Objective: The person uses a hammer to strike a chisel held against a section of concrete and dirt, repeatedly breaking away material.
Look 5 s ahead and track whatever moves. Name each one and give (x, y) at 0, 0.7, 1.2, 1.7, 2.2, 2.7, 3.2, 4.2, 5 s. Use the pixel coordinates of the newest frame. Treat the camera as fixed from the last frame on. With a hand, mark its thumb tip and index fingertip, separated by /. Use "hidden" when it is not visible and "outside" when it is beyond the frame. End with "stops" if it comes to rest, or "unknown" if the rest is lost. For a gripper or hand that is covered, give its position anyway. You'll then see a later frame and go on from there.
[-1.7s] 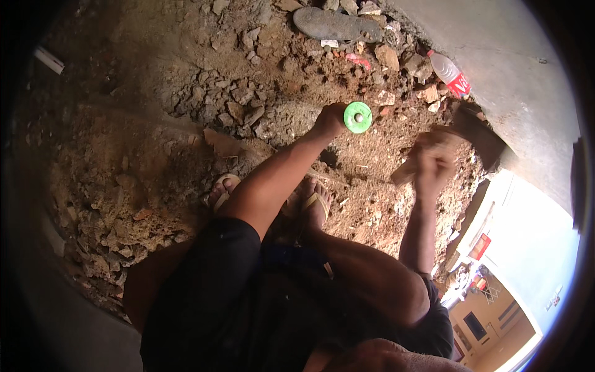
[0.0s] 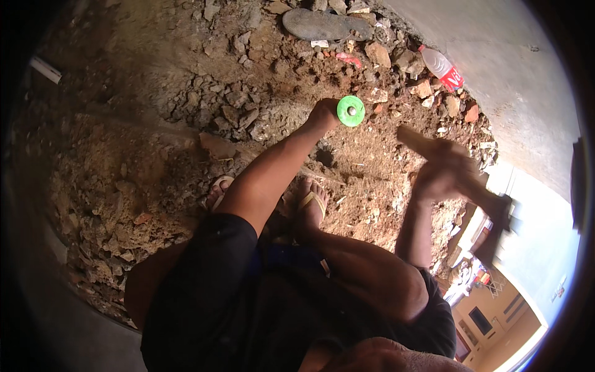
wooden-handled hatchet hammer: (465, 181) (487, 166) (535, 139) (528, 160) (407, 120) (403, 127) (395, 122) (539, 173) (435, 99)
right hand: (435, 131)/(439, 118) (494, 157)/(480, 135) (565, 143)/(560, 124) (528, 146)/(528, 127) (388, 134)/(389, 118) (381, 147)/(382, 136) (377, 144)/(378, 136) (549, 182)/(549, 160) (410, 93)/(416, 84)

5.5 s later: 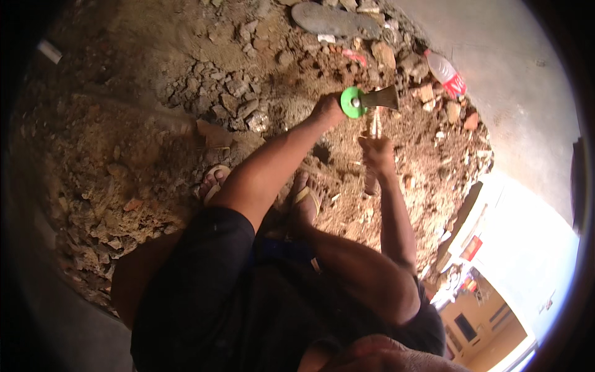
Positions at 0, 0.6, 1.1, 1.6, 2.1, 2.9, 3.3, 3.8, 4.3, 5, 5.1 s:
wooden-handled hatchet hammer: (376, 126) (388, 120) (376, 120) (367, 123) (369, 134) (417, 101) (544, 153) (527, 152) (437, 108) (373, 128) (396, 119)
right hand: (363, 137)/(363, 133) (375, 138)/(375, 137) (366, 135)/(368, 132) (359, 138)/(364, 136) (356, 149)/(358, 151) (405, 93)/(400, 84) (542, 143)/(542, 124) (524, 136)/(526, 122) (414, 108)/(417, 88) (384, 139)/(386, 135) (386, 135)/(387, 132)

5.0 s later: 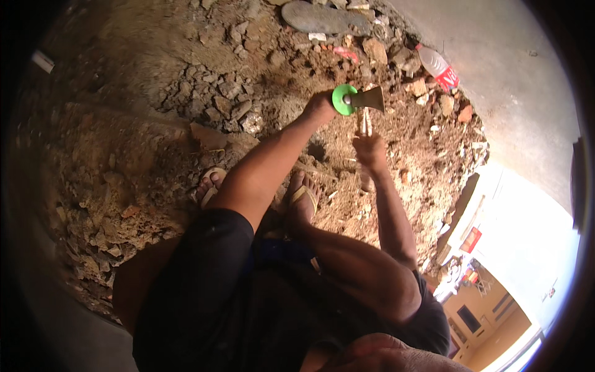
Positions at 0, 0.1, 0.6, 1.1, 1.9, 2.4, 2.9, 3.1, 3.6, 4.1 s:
wooden-handled hatchet hammer: (365, 124) (388, 114) (377, 117) (367, 116) (447, 169) (535, 171) (443, 100) (532, 137) (477, 125) (367, 128)
left hand: (343, 105)/(344, 93) (340, 103)/(340, 92) (340, 105)/(337, 93) (345, 108)/(341, 99) (342, 112)/(340, 100) (345, 112)/(343, 99) (342, 112)/(336, 106) (340, 110)/(338, 103) stops
right hand: (377, 135)/(379, 130) (379, 130)/(379, 127) (362, 130)/(364, 126) (361, 127)/(361, 124) (404, 140)/(410, 129) (536, 166)/(521, 139) (418, 97)/(420, 87) (549, 138)/(543, 122) (463, 110)/(458, 99) (357, 144)/(360, 136)

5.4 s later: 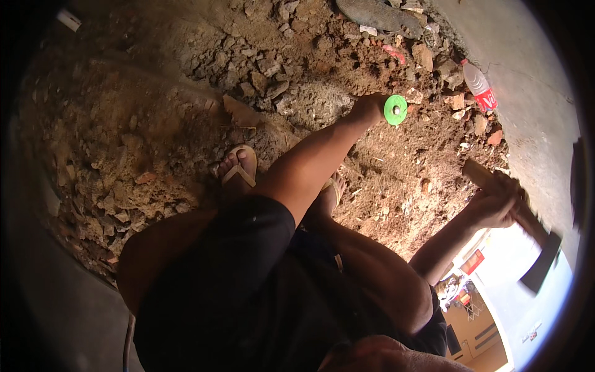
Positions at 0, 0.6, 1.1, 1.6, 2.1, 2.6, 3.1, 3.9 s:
wooden-handled hatchet hammer: (521, 214) (435, 152) (557, 246) (521, 155) (457, 119) (453, 173) (481, 202) (470, 157)
right hand: (498, 177)/(497, 169) (415, 151)/(414, 149) unknown

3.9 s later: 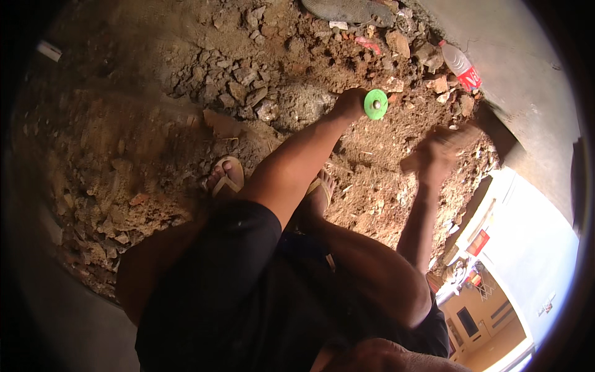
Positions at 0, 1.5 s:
wooden-handled hatchet hammer: (457, 139) (500, 165)
right hand: (430, 140)/(432, 133) (482, 132)/(474, 118)

